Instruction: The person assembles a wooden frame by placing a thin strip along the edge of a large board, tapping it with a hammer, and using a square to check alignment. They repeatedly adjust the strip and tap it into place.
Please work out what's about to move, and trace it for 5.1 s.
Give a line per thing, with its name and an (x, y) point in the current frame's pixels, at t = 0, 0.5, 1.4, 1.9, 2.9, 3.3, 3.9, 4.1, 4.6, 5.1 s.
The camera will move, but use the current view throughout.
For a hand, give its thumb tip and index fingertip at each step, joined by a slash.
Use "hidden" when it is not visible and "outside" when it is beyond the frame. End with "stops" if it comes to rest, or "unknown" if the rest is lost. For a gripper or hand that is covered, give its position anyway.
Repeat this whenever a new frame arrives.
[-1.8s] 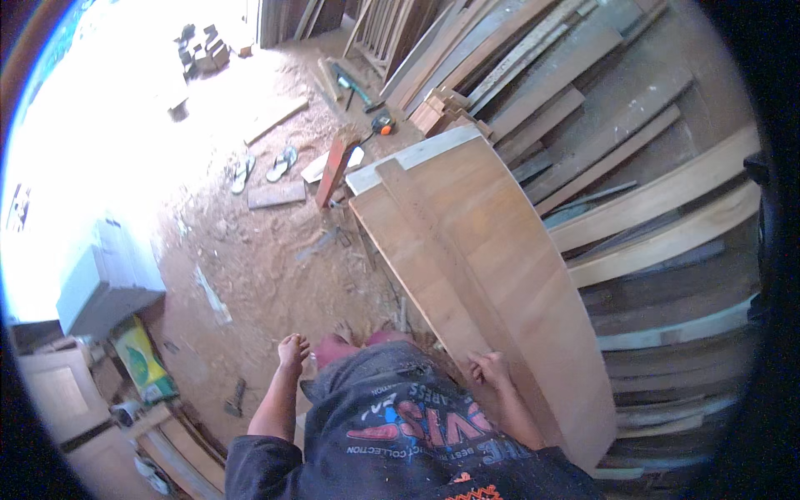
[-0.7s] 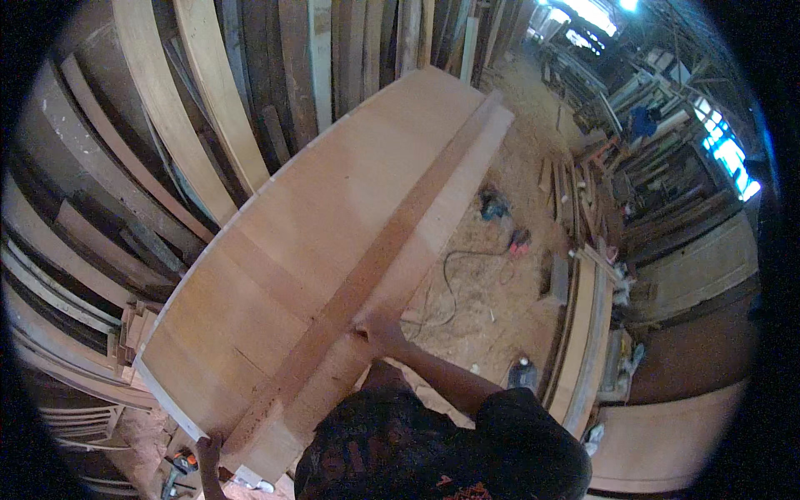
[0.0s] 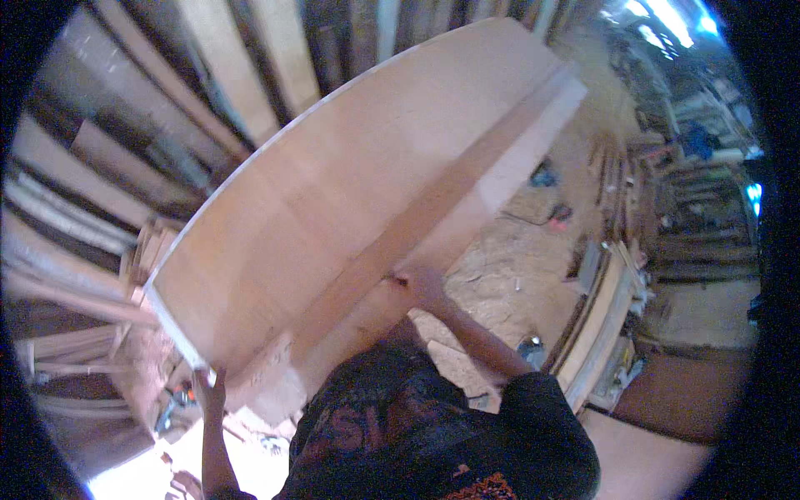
long wooden strip: (394, 244) (403, 233) (442, 196) (495, 145) (523, 119) (522, 118) (525, 117) (527, 116) (535, 110) (515, 137)
left hand: (224, 369)/(208, 368) (295, 372)/(259, 327) (294, 367)/(266, 329) (399, 265)/(361, 222) (409, 262)/(383, 210) (449, 231)/(410, 182) (454, 239)/(412, 196) (455, 239)/(412, 198) (460, 243)/(417, 197) (464, 234)/(442, 204)
right hand: (391, 285)/(398, 281) (329, 335)/(297, 299) (429, 277)/(437, 236) (483, 178)/(468, 133) (517, 140)/(505, 104) (529, 139)/(499, 103) (529, 139)/(497, 102) (533, 139)/(500, 104) (551, 122)/(521, 84) (552, 116)/(534, 91)

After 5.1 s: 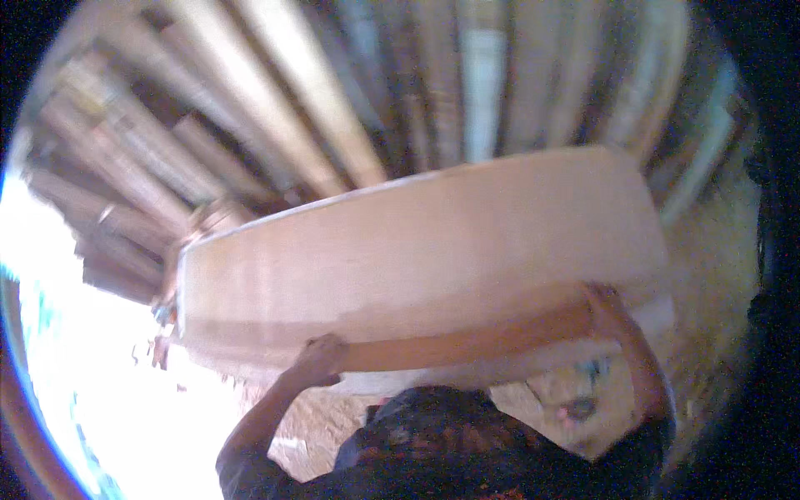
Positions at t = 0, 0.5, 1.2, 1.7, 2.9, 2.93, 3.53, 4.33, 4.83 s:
long wooden strip: (438, 349) (388, 343) (296, 332) (240, 343) (240, 343) (240, 343) (240, 343) (240, 343) (288, 329)
hammer with teal handle: (159, 313) (159, 313) (159, 313) (159, 313) (165, 309) (167, 309) (165, 300) (206, 405) (211, 443)
left hand: (337, 379)/(343, 347) (352, 353)/(356, 332) (320, 425)/(306, 413) (325, 462)/(321, 460) (177, 313)/(173, 301) (178, 313)/(175, 302) (169, 300)/(169, 295) (210, 376)/(211, 365) (208, 321)/(214, 309)
right hand: (582, 330)/(584, 286) (592, 301)/(592, 281) (347, 387)/(349, 370) (271, 417)/(268, 409) (226, 370)/(234, 368) (222, 373)/(230, 372) (215, 390)/(222, 389) (210, 405)/(216, 404) (208, 429)/(215, 431)

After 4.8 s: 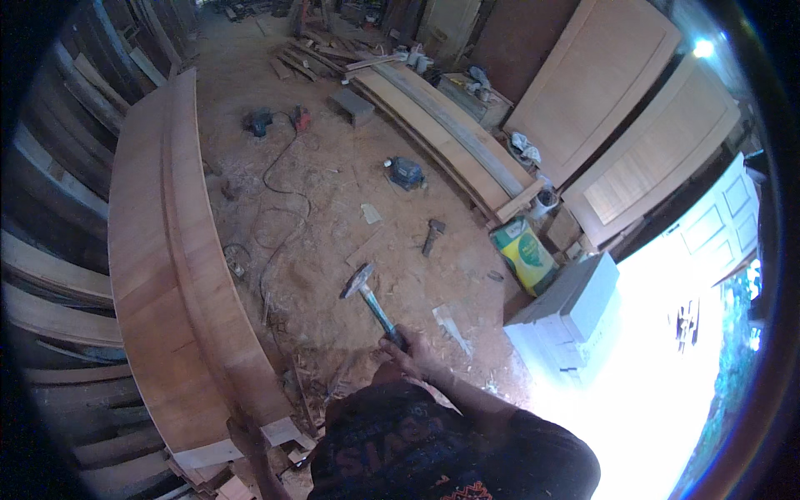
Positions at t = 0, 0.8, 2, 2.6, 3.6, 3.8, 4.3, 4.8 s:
long wooden strip: (179, 256) (200, 297) (207, 298) (212, 294) (197, 294) (195, 291) (180, 258) (171, 235)
hammer with teal handle: (378, 310) (278, 394) (267, 377) (264, 389) (257, 397) (254, 413) (278, 389) (276, 337)
left hand: (252, 418)/(236, 412) (270, 412)/(263, 392) (280, 403)/(266, 388) (284, 403)/(270, 392) (273, 410)/(265, 390) (272, 409)/(263, 388) (275, 407)/(261, 394) (274, 411)/(253, 402)
right hand: (383, 343)/(390, 341) (325, 392)/(332, 383) (317, 371)/(325, 365) (310, 369)/(309, 360) (319, 391)/(302, 369) (319, 397)/(299, 376) (321, 386)/(314, 372) (308, 348)/(307, 336)

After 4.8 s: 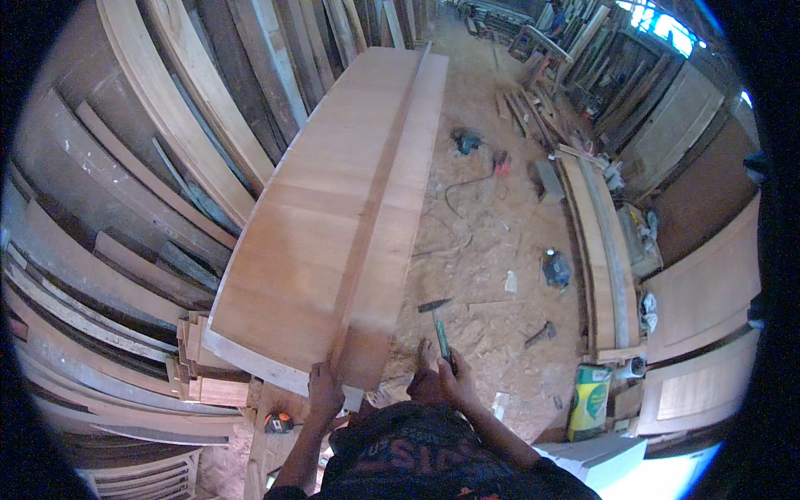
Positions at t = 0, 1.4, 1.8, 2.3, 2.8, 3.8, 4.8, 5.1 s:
long wooden strip: (381, 181) (378, 190) (374, 188) (380, 167) (381, 160) (385, 157) (384, 154) (380, 152)
hammer with teal handle: (441, 337) (396, 223) (402, 223) (405, 235) (463, 218) (421, 165) (428, 164) (422, 168)
left hand: (340, 380)/(329, 359) (358, 263)/(349, 251) (356, 260)/(348, 252) (358, 258)/(345, 257) (358, 258)/(345, 250) (384, 177)/(377, 176) (381, 178)/(374, 176) (378, 183)/(368, 178)
right hand: (440, 360)/(442, 350) (390, 226)/(384, 237) (389, 224)/(384, 238) (404, 239)/(402, 254) (457, 218)/(455, 231) (410, 169)/(406, 177) (415, 168)/(414, 174) (416, 168)/(416, 180)

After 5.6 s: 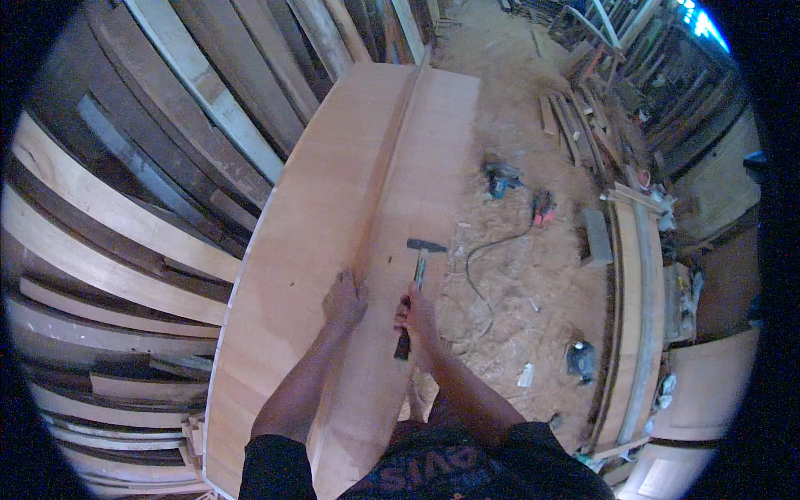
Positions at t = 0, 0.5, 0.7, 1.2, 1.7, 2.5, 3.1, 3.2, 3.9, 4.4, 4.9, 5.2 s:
long wooden strip: (359, 269) (362, 271) (361, 270) (359, 265) (357, 262) (376, 184) (376, 185) (376, 183) (352, 277) (346, 347) (385, 408) (383, 440)
hammer with teal handle: (418, 279) (410, 240) (394, 241) (412, 241) (420, 240) (417, 120) (418, 129) (412, 130) (426, 177) (431, 180) (433, 240) (400, 296)
left hand: (364, 289)/(348, 274) (362, 296)/(350, 291) (359, 301)/(346, 294) (357, 298)/(345, 291) (360, 295)/(345, 285) (380, 188)/(369, 183) (381, 189)/(372, 189) (382, 188)/(372, 188) (362, 267)/(323, 257) (364, 318)/(352, 313) (403, 374)/(383, 367) (388, 424)/(360, 422)
right hand: (414, 283)/(404, 301) (396, 244)/(389, 259) (388, 248)/(385, 262) (395, 243)/(391, 255) (418, 239)/(415, 256) (421, 120)/(416, 130) (410, 131)/(406, 141) (407, 136)/(404, 146) (421, 189)/(425, 196) (421, 179)/(423, 192) (422, 262)/(407, 242) (400, 314)/(377, 299)

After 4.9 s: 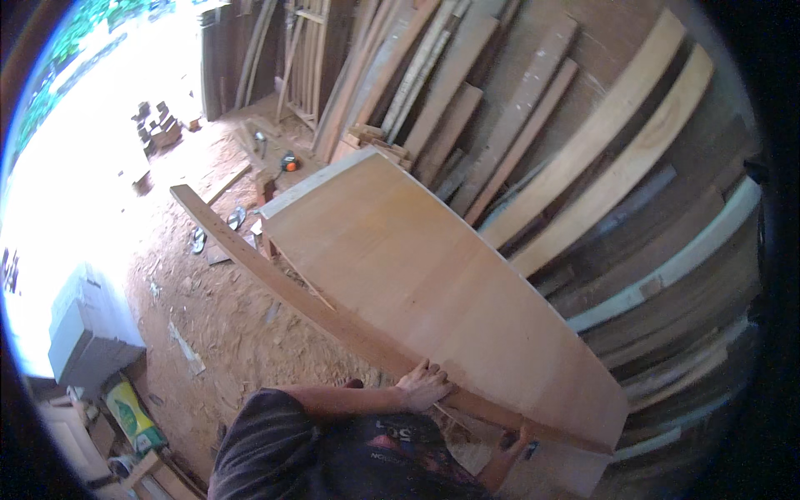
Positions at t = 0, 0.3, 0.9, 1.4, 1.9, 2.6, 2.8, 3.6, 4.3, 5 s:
long wooden strip: (398, 364) (377, 352) (348, 244) (303, 166) (337, 141) (354, 126) (365, 112) (368, 66) (357, 82) (357, 82)
hammer with teal handle: (521, 444) (507, 415) (445, 269) (405, 205) (413, 247) (394, 95) (369, 94) (334, 205) (272, 157) (260, 170)
left hand: (438, 397)/(449, 383) (403, 368)/(417, 347) (307, 261)/(312, 239) (267, 164)/(280, 145) (331, 142)/(348, 115) (339, 154)/(342, 125) (335, 147)/(334, 118) (347, 102)/(340, 85) (270, 163)/(271, 170) (258, 171)/(254, 171)
right hand: (509, 433)/(525, 426) (493, 411)/(511, 398) (445, 243)/(449, 234) (393, 211)/(404, 202) (385, 265)/(395, 254) (355, 116)/(373, 118) (340, 108)/(352, 109) (299, 208)/(303, 215) (260, 175)/(268, 180) (265, 243)/(266, 250)

